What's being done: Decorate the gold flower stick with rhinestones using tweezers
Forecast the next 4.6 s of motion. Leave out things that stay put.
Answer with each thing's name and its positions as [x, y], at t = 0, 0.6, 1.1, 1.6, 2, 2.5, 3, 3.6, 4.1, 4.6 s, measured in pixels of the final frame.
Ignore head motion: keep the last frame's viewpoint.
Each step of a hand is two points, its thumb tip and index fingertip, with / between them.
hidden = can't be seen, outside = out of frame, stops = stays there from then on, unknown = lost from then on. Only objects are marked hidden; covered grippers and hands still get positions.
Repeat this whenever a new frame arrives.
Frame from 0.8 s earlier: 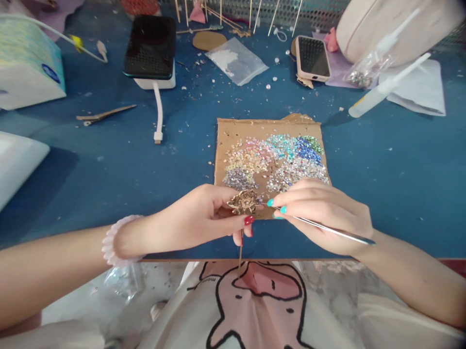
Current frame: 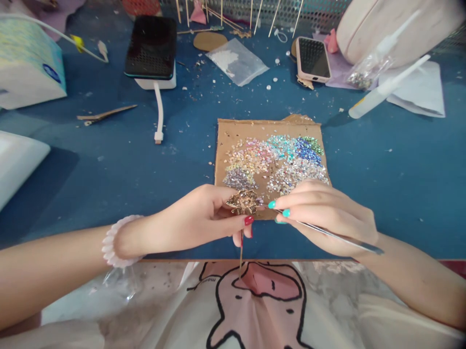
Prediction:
metal tweezers: [322, 230] [319, 234] [317, 235] [321, 240] [320, 239] [323, 231] [322, 234] [319, 236] [313, 232] [310, 227]
right hand: [285, 217]/[284, 221] [287, 219]/[283, 224] [285, 219]/[282, 224] [285, 221]/[283, 228] [286, 221]/[283, 228] [284, 217]/[286, 225] [286, 221]/[287, 227] [283, 222]/[285, 226] [278, 223]/[282, 224] [276, 227]/[282, 224]

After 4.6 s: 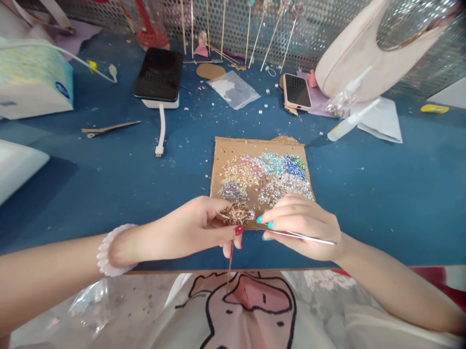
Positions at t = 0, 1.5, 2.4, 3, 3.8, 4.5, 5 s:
metal tweezers: [295, 235] [298, 212] [298, 214] [294, 220] [301, 216] [300, 223] [302, 233]
right hand: [266, 236]/[271, 232] [272, 223]/[275, 219] [270, 220]/[274, 218] [265, 233]/[277, 226] [274, 219]/[276, 220] [272, 222]/[270, 221] [276, 229]/[271, 232]

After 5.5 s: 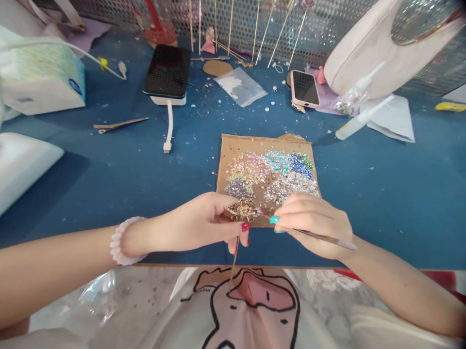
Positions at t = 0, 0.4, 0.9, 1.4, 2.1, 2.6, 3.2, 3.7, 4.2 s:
metal tweezers: [308, 233] [308, 232] [310, 231] [311, 232] [313, 208] stops
right hand: [281, 227]/[275, 229] [282, 228]/[275, 230] [283, 227]/[276, 230] [282, 227]/[277, 229] [293, 213]/[292, 216] [296, 217]/[296, 219] [297, 219]/[297, 222] [297, 219]/[298, 222] [297, 215]/[295, 220]

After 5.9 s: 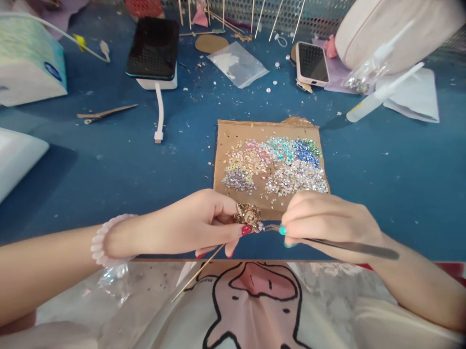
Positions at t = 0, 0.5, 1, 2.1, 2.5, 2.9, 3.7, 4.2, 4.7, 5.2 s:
metal tweezers: [329, 242] [315, 248] [315, 250] [318, 251] [315, 251] stops
right hand: [291, 241]/[285, 242] [288, 239]/[273, 244] [286, 235]/[273, 245] [290, 243]/[276, 245] [289, 238]/[273, 244] [287, 239]/[272, 245] [288, 244]/[272, 246] [283, 238]/[271, 245] stops

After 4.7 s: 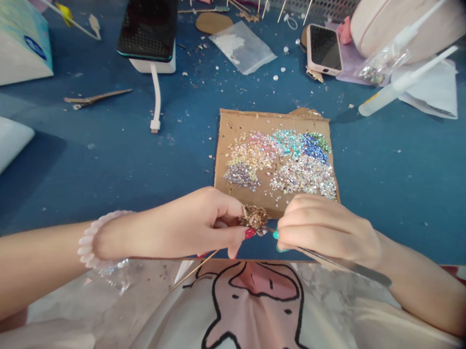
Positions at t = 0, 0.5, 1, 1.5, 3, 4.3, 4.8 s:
gold flower stick: [253, 219] [253, 219] [253, 216] [252, 211] [250, 210] [247, 204] [247, 203]
metal tweezers: [326, 259] [325, 259] [333, 259] [322, 254] [322, 238] [325, 230] [326, 233]
left hand: [249, 236]/[231, 255] [249, 235]/[230, 256] [249, 234]/[233, 252] [254, 232]/[240, 249] [255, 230]/[243, 244] [255, 223]/[250, 237] [256, 220]/[249, 233]
right hand: [291, 239]/[279, 247] [288, 236]/[278, 246] [290, 246]/[283, 246] [278, 242]/[278, 239] [281, 232]/[281, 228] [283, 218]/[285, 221] [285, 218]/[285, 222]

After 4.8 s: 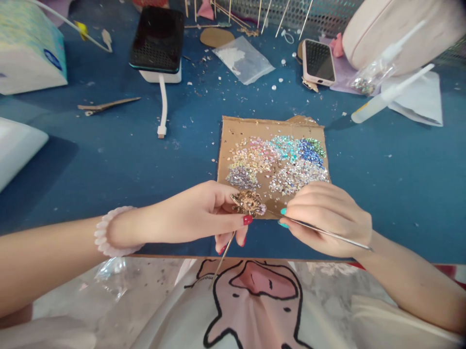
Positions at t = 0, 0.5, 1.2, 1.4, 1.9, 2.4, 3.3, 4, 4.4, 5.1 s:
metal tweezers: [320, 231] [318, 229] [319, 227] [311, 230] [306, 221] [314, 178] [325, 180] [324, 180] [324, 175] [329, 175]
right hand: [283, 218]/[283, 221] [280, 220]/[282, 219] [286, 215]/[286, 217] [283, 221]/[281, 221] [284, 217]/[282, 219] [293, 182]/[293, 178] [310, 186]/[307, 184] [312, 184]/[308, 187] [311, 180]/[309, 183] [315, 179]/[313, 181]

